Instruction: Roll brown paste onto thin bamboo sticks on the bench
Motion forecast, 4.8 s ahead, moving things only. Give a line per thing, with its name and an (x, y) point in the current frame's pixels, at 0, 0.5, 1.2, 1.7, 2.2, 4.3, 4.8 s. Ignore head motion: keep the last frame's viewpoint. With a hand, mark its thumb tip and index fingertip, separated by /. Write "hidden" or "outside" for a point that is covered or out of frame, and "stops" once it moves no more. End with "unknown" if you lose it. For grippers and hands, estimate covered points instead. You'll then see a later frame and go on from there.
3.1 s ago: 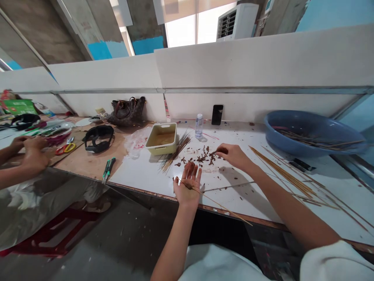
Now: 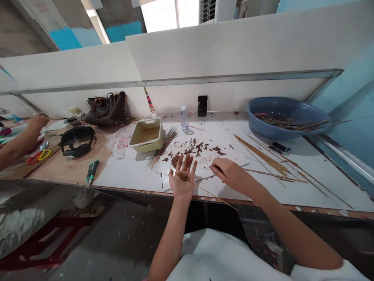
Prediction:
thin bamboo stick coated with brown paste: (202, 190) (195, 175) (192, 175) (193, 159) (200, 165) (211, 156) (212, 155)
left hand: (173, 168)/(181, 156) (181, 162)/(189, 151) (176, 163)/(184, 153) (179, 158)/(189, 153) (196, 165)/(195, 163) unknown
right hand: (210, 168)/(212, 173) (188, 174)/(194, 170) (189, 174)/(187, 169) (197, 164)/(199, 164) (198, 170)/(197, 164) (213, 156)/(212, 157) (213, 156)/(211, 157)

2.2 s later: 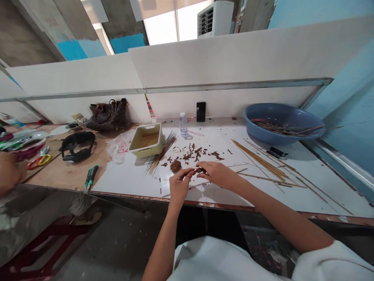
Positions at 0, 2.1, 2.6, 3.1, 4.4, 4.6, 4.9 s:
thin bamboo stick coated with brown paste: (199, 170) (210, 161) (211, 160) (210, 160) (206, 163) stops
right hand: (197, 175)/(196, 169) (212, 161)/(211, 162) (212, 161)/(210, 162) (211, 162)/(210, 163) (208, 167)/(205, 166) stops

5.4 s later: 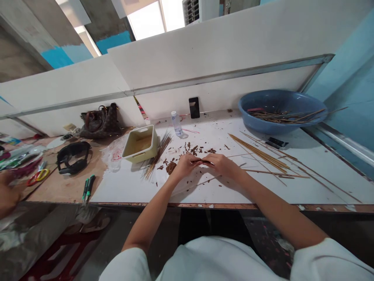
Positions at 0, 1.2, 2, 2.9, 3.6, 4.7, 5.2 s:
thin bamboo stick coated with brown paste: (202, 162) (200, 160) (200, 162) (199, 161) (207, 174) (228, 161) (229, 162)
ball of brown paste: (171, 168) (171, 168) (171, 168) (171, 168) hidden (173, 168) (211, 172)
left hand: (202, 161)/(203, 164) (204, 162)/(205, 162) (204, 162)/(203, 165) (204, 158)/(201, 166) (175, 169)/(180, 163) (175, 171)/(175, 162) (215, 176)/(211, 171)
right hand: (204, 165)/(201, 164) (207, 164)/(199, 161) (205, 166)/(197, 162) (203, 165)/(198, 163) (207, 173)/(208, 175) (228, 163)/(226, 161) (231, 163)/(229, 163)

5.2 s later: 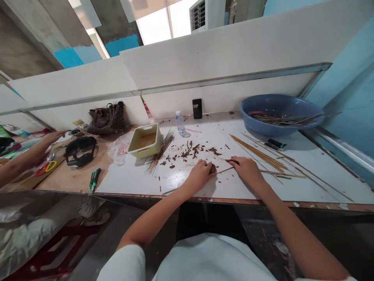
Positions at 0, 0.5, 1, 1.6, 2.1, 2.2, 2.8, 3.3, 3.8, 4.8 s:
thin bamboo stick coated with brown paste: (230, 161) (231, 160) (221, 164) (201, 172) (195, 174) (195, 175) (196, 173) (197, 174) (198, 174) (196, 176)
ball of brown paste: (212, 168) (184, 153) (168, 156) (164, 161) stops
left hand: (215, 173)/(212, 168) (186, 157)/(184, 154) (174, 158)/(176, 151) (195, 176)/(197, 175) (196, 176)/(197, 173) (196, 176)/(197, 173) (198, 173)/(201, 176) (197, 172)/(196, 180) (191, 173)/(192, 176) (192, 175)/(192, 178)
right hand: (231, 161)/(229, 161) (231, 162)/(230, 162) (223, 165)/(219, 165) (199, 177)/(194, 169) (198, 179)/(192, 175) (199, 179)/(192, 176) (201, 178)/(195, 176) (198, 178)/(194, 174) (200, 178)/(194, 173) (197, 179)/(195, 179)

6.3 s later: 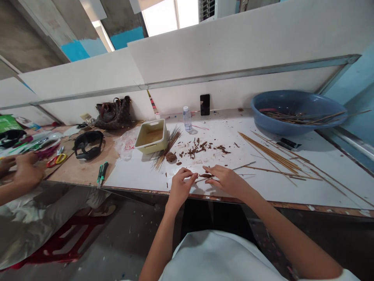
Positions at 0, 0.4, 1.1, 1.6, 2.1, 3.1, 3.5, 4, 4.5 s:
left hand: (197, 173)/(198, 179) (199, 173)/(199, 180) (197, 173)/(198, 175) (200, 177)/(200, 181) (200, 179)/(201, 183) (190, 168)/(191, 159) (205, 172)/(204, 162) (207, 185)/(206, 168) (207, 186)/(207, 169)
right hand: (207, 179)/(202, 172) (203, 180)/(201, 177) (203, 178)/(202, 178) (205, 179)/(203, 180) (207, 180)/(205, 182) (215, 172)/(211, 172) (208, 175)/(205, 163) (205, 186)/(207, 167) (205, 182)/(205, 165)

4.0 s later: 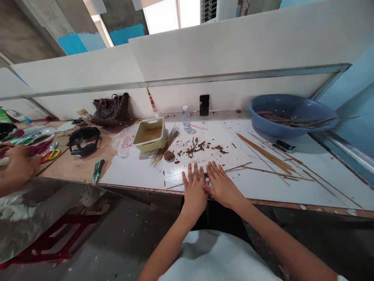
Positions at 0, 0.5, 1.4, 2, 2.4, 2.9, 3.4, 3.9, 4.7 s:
left hand: (205, 184)/(204, 168) (204, 185)/(205, 168) (206, 180)/(205, 164) (205, 177)/(203, 162) (204, 183)/(206, 169) (204, 171)/(206, 171) stops
right hand: (202, 185)/(205, 166) (202, 181)/(203, 164) (200, 178)/(204, 164) (199, 176)/(203, 162) (201, 184)/(203, 170) (208, 170)/(206, 171) (207, 170)/(207, 175) (205, 170)/(204, 174) (209, 169)/(208, 173)

